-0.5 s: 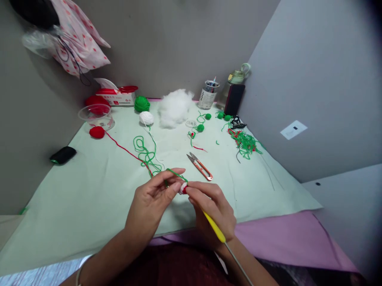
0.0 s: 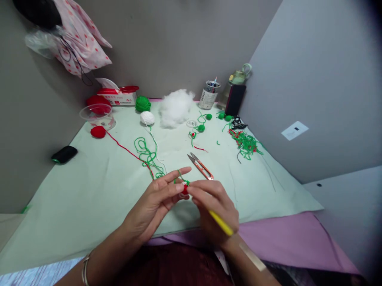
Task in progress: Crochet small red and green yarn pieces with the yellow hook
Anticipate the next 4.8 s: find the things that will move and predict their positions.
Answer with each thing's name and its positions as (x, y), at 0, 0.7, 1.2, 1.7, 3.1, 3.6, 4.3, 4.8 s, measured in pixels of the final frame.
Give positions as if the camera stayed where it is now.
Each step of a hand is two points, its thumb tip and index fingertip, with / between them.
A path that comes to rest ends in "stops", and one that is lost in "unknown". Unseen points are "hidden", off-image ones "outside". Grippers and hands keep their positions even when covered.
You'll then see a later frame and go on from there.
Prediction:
yellow-handled crochet hook: (223, 225) (220, 211) (230, 186) (235, 182) (230, 190) (237, 185) (232, 176) (235, 212)
left hand: (188, 181)/(190, 168) (194, 182)/(191, 166) (195, 186)/(194, 174) (190, 186)/(192, 176) (195, 184)/(194, 169) (195, 182)/(194, 168) (192, 183)/(191, 169) (191, 185)/(187, 167)
right hand: (196, 197)/(186, 189) (197, 189)/(187, 185) (204, 182)/(195, 181) (214, 182)/(203, 184) (207, 182)/(197, 183) (210, 179)/(202, 180) (215, 176)/(204, 180) (203, 195)/(190, 191)

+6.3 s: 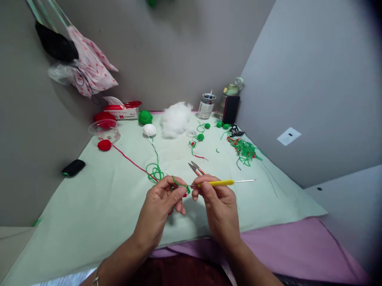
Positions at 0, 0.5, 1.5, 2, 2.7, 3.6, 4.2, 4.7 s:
yellow-handled crochet hook: (222, 183) (219, 176) (199, 258) (208, 223) (195, 259) (200, 238) (206, 231) (197, 218)
small red, white and green crochet piece: (186, 191) (181, 196) (178, 215) (180, 205) (185, 213) (188, 200) (187, 199) (176, 194)
loose green yarn strand: (155, 172) (154, 173) (167, 170) (170, 167) (171, 173) (172, 173) (169, 170) (167, 169)
left hand: (190, 184)/(186, 184) (186, 194)/(191, 178) (178, 207)/(172, 209) (184, 191)/(180, 195) (188, 206)/(179, 211) (191, 195)/(182, 198) (184, 200)/(177, 201) (173, 194)/(167, 195)
right hand: (202, 181)/(193, 183) (209, 175)/(200, 183) (173, 216)/(171, 207) (183, 206)/(181, 198) (202, 193)/(194, 195) (193, 196)/(188, 197) (197, 198)/(187, 197) (207, 177)/(203, 179)

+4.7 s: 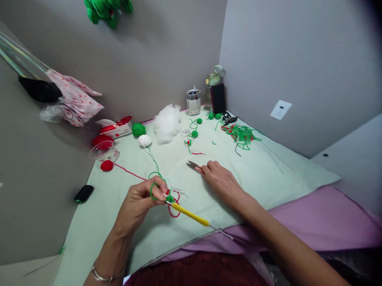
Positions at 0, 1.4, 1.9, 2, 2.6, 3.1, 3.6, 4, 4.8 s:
yellow-handled crochet hook: (193, 215) (189, 219) (189, 216) (190, 216) (190, 220) (190, 220) (191, 219) (190, 219) (190, 223)
small red, white and green crochet piece: (169, 197) (165, 200) (165, 196) (165, 197) (165, 200) (166, 200) (166, 200) (166, 201) (164, 204)
orange thread snips: (199, 168) (183, 200) (184, 197) (185, 198) (183, 200) (183, 197) (182, 199) (182, 201) (196, 169)
left hand: (166, 198)/(161, 201) (160, 201)/(157, 204) (160, 200)/(156, 204) (160, 201)/(157, 205) (161, 203)/(157, 205) (163, 203)/(158, 205) (164, 203)/(158, 206) stops
right hand: (206, 172)/(203, 175) (184, 195)/(181, 213) (187, 193)/(182, 207) (186, 194)/(181, 208) (185, 197)/(183, 210) (184, 193)/(184, 210) (183, 194)/(183, 211) (181, 195)/(183, 212) (195, 167)/(194, 165)

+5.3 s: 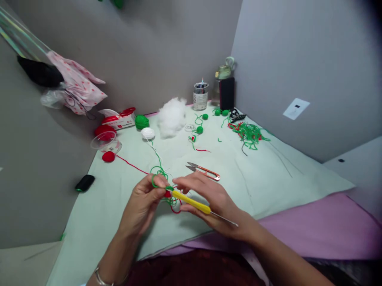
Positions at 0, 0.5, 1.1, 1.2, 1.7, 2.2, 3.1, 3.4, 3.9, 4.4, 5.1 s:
yellow-handled crochet hook: (193, 203) (212, 187) (219, 176) (219, 173) (224, 213) (231, 183) (235, 203) (228, 208) (217, 215) (221, 172) (235, 189)
small red, white and green crochet piece: (169, 191) (183, 193) (186, 191) (186, 192) (182, 193) (186, 191) (187, 192) (190, 192) (191, 192) (191, 192) (185, 189)
loose green yarn strand: (159, 173) (150, 175) (151, 178) (151, 177) (152, 177) (152, 178) (153, 178) (155, 181) stops
left hand: (168, 188)/(161, 190) (186, 191)/(183, 170) (185, 186)/(182, 170) (184, 187)/(183, 171) (186, 190)/(181, 175) (184, 186)/(182, 170) (190, 189)/(185, 171) (191, 187)/(191, 172) (191, 185)/(193, 173) (193, 188)/(191, 171) (189, 187)/(188, 172)
right hand: (181, 202)/(171, 184) (186, 187)/(182, 185) (201, 178)/(192, 181) (204, 175)/(195, 181) (198, 198)/(183, 198) (207, 185)/(195, 189) (204, 195)/(191, 196) (202, 193)/(189, 192) (198, 191)/(187, 189) (207, 175)/(199, 182) (205, 187)/(193, 188)

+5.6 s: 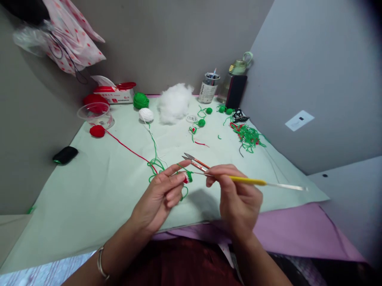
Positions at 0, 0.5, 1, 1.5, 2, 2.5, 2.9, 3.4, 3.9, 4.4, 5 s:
yellow-handled crochet hook: (248, 181) (235, 168) (243, 195) (241, 193) (235, 168) (211, 214) (235, 184) (236, 177) (214, 215) (232, 190) (235, 168)
small red, white and green crochet piece: (187, 177) (193, 183) (190, 180) (190, 178) (193, 183) (195, 183) (195, 183) (195, 183) (188, 183) (196, 182) (194, 182)
left hand: (193, 176)/(194, 163) (195, 179)/(193, 163) (197, 179)/(194, 162) (196, 176)/(196, 164) (197, 179)/(195, 163) (196, 180)/(192, 162) (201, 185)/(193, 160) (199, 181)/(196, 163) (197, 185)/(191, 162) (202, 182)/(195, 161) (199, 179)/(195, 161)
right hand: (212, 176)/(201, 174) (218, 170)/(205, 175) (208, 183)/(197, 180) (208, 181)/(198, 177) (217, 170)/(206, 176) (197, 186)/(187, 182) (203, 180)/(193, 178) (209, 173)/(200, 175) (197, 191)/(187, 185) (201, 181)/(192, 177) (217, 169)/(206, 173)

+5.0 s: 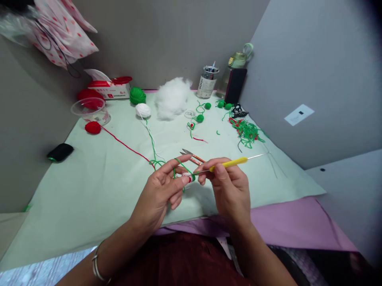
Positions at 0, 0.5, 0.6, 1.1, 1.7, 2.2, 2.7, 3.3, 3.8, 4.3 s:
yellow-handled crochet hook: (233, 163) (245, 186) (244, 187) (239, 175) (230, 176) (241, 181) (234, 175) (229, 173) (230, 189) (231, 177)
small red, white and green crochet piece: (191, 178) (186, 177) (185, 178) (192, 180) (192, 179) (187, 179) (192, 179) (189, 175) (182, 176) (191, 177)
loose green yarn strand: (157, 164) (157, 163) (157, 163) (157, 165) (157, 166) (157, 164) (157, 159) (153, 152) stops
left hand: (196, 175)/(193, 157) (192, 179)/(185, 155) (193, 181)/(186, 155) (194, 177)/(191, 156) (197, 177)/(192, 158) (195, 179)/(189, 158) (195, 176)/(190, 156) (195, 174)/(189, 154) (191, 175)/(185, 156) (196, 175)/(190, 155)
right hand: (214, 164)/(203, 169) (210, 182)/(198, 179) (209, 181)/(197, 178) (213, 173)/(201, 174) (208, 171)/(198, 173) (209, 177)/(197, 175) (211, 172)/(198, 175) (204, 167)/(193, 170) (200, 178)/(188, 175) (202, 172)/(191, 172)

